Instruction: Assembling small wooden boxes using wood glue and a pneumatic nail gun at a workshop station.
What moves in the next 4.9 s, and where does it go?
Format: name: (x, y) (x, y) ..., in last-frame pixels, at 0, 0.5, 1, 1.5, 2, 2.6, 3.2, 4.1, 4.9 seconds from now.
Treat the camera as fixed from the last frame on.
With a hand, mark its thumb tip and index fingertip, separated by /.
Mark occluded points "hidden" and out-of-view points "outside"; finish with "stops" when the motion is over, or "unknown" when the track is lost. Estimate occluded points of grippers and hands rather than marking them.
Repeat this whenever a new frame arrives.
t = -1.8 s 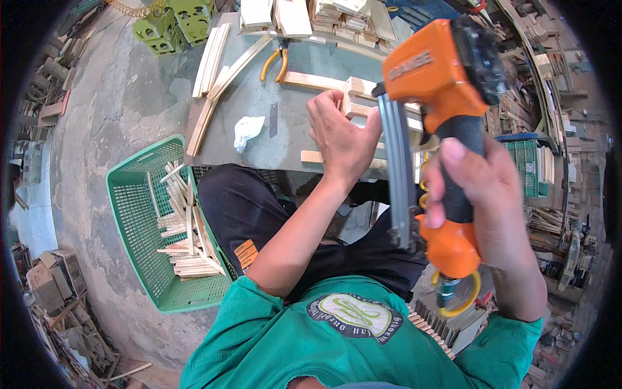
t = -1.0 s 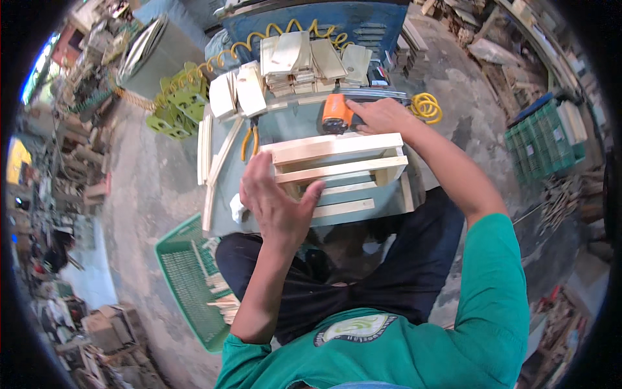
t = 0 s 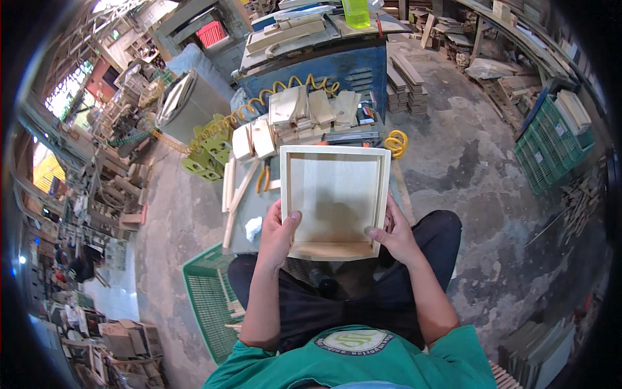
assembled wooden box tray: (333, 201) (424, 196) hidden hidden hidden hidden hidden hidden hidden
left hand: (298, 211)/(294, 200) (396, 242)/(379, 217) (451, 250)/(450, 232) (442, 223)/(444, 214) (438, 220)/(440, 209) (441, 226)/(440, 209) (449, 228)/(445, 217) (246, 264)/(241, 264) (240, 265)/(232, 262)
right hand: (370, 231)/(381, 192) (422, 263)/(423, 236) (563, 343)/(567, 330) unknown

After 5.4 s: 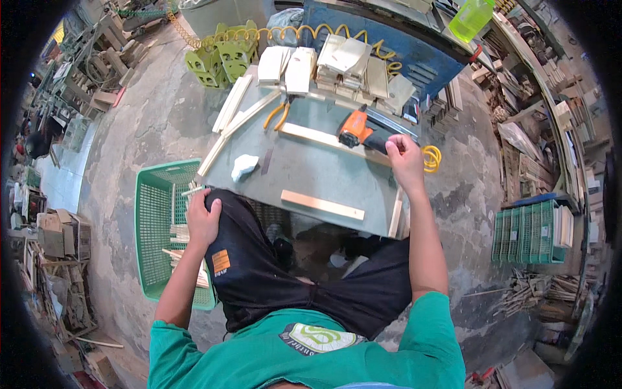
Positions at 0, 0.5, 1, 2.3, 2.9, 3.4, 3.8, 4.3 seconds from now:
single pale curved wooden panel: (349, 55) (349, 56) (411, 83) (402, 89) stops
stack of curved wooden panels: (377, 77) (377, 77) (377, 77) (361, 69) (370, 78) (370, 97) (364, 168) (337, 205)
curved wooden panel with a dark knot: hidden hidden hidden hidden hidden (376, 88) (385, 171) (370, 220)
left hand: (216, 201)/(208, 191) (216, 203)/(208, 192) (216, 205)/(209, 193) (217, 205)/(209, 193) (308, 158)/(304, 149) (364, 96)/(383, 98) (358, 185)/(355, 160) (332, 232)/(335, 195)
right hand: (388, 145)/(389, 144) (344, 65)/(357, 74) (416, 95)/(416, 94) (360, 91)/(360, 63) (383, 91)/(398, 63) (374, 128)/(385, 98) (369, 209)/(385, 203) (368, 246)/(372, 235)

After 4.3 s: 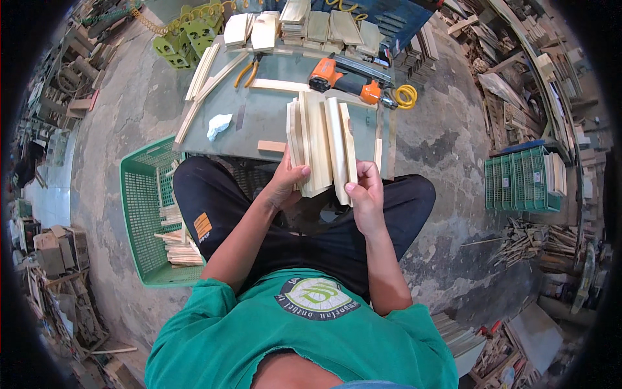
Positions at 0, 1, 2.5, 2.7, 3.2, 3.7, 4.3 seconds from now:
stack of curved wooden panels: (313, 143) (297, 163) (321, 157) (325, 153) (322, 137) (311, 121) (303, 23)
curved wooden panel with a dark knot: (347, 151) (363, 141) stops
pair of curved wooden panels: (335, 148) (335, 166) (326, 114) stops
left hand: (309, 166)/(310, 136) (306, 192)/(294, 153) (301, 163)/(300, 143) (290, 151)/(301, 143) (291, 134)/(310, 130) (319, 137)/(312, 124) (269, 116)/(270, 111)
right hand: (349, 179)/(353, 169) (337, 169)/(328, 150) (322, 166)/(324, 143) (337, 156)/(329, 143) (331, 143)/(341, 124) (310, 154)/(337, 115) (310, 30)/(308, 31)

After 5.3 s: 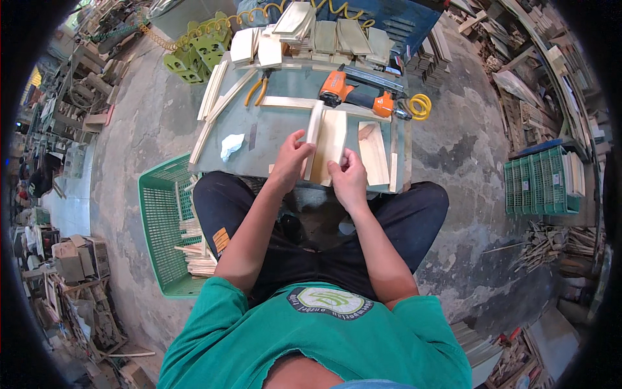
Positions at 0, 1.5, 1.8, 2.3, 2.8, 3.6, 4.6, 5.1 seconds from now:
curved wooden panel with a dark knot: (373, 153) (368, 115) (360, 38) (376, 45) stops
pair of curved wooden panels: (326, 145) (206, 181) (207, 176) (217, 184) (246, 182) (322, 143) (313, 151) (313, 151)
left hand: (315, 148)/(304, 134) (197, 182)/(228, 172) (199, 173)/(231, 164) (219, 191)/(224, 160) (249, 195)/(249, 159) (231, 245)/(222, 237) (213, 234)/(216, 235) (208, 225)/(213, 236)
right hand: (331, 163)/(339, 154) (365, 147)/(374, 133) (348, 53)/(366, 43) (237, 210)/(240, 186) (259, 199)/(264, 177) (323, 153)/(331, 133) (239, 244)/(241, 238) (233, 240)/(236, 238)

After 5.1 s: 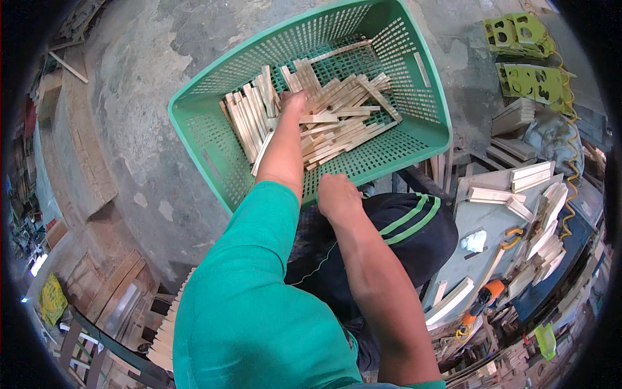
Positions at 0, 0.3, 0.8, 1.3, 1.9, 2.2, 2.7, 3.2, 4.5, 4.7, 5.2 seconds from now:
bunch of thin wooden strips: (300, 77) (298, 79) (302, 79) (296, 74) (212, 183) (296, 331) outside outside outside outside outside
left hand: (309, 90)/(290, 94) (309, 92)/(285, 97) (310, 91)/(294, 90) (304, 79)/(298, 80) (253, 110)/(275, 98) (304, 167)/(362, 168) (420, 320)/(436, 297) (438, 336)/(457, 316) (433, 321)/(444, 294) (430, 344)/(447, 323) (415, 383)/(438, 381)
right hand: (328, 193)/(328, 187) (329, 193)/(329, 190) (335, 190)/(334, 190) (336, 189)/(334, 187) (332, 163)/(332, 146) (361, 259)/(384, 227) (384, 325)/(403, 308) (384, 346)/(401, 332) (372, 354)/(387, 347) (371, 350)/(382, 349) (372, 352)/(379, 357)

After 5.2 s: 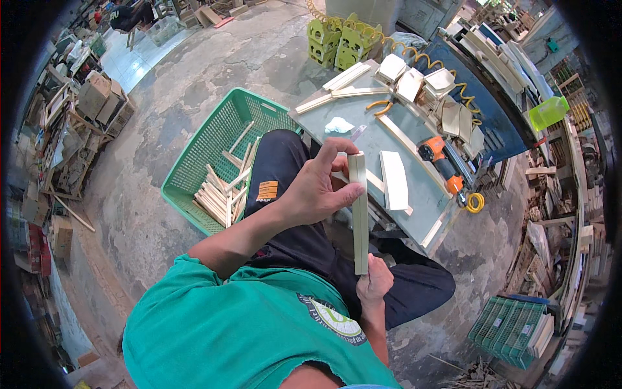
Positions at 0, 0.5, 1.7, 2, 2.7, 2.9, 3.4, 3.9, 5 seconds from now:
bunch of thin wooden strips: (359, 213) (334, 214) (340, 177) (344, 185) (347, 186) (342, 185) (344, 185) (346, 187) (423, 205)
bunch of thin wooden strips: hidden hidden (219, 195) (219, 195) (219, 195) (226, 190) (223, 192) (220, 186) (243, 146)
left hand: (359, 190)/(353, 155) (331, 182)/(325, 158) (238, 182)/(236, 185) (223, 204)/(210, 213) (224, 194)/(204, 199) (225, 194)/(210, 195) (205, 201)/(194, 200) (231, 193)/(225, 191) (237, 135)/(249, 133)
right hand: (364, 261)/(366, 253) (347, 267)/(349, 256) (337, 198)/(348, 190) (341, 203)/(353, 198) (339, 202)/(354, 198) (336, 201)/(349, 198) (338, 201)/(352, 196) (341, 203)/(353, 199) (419, 218)/(425, 217)

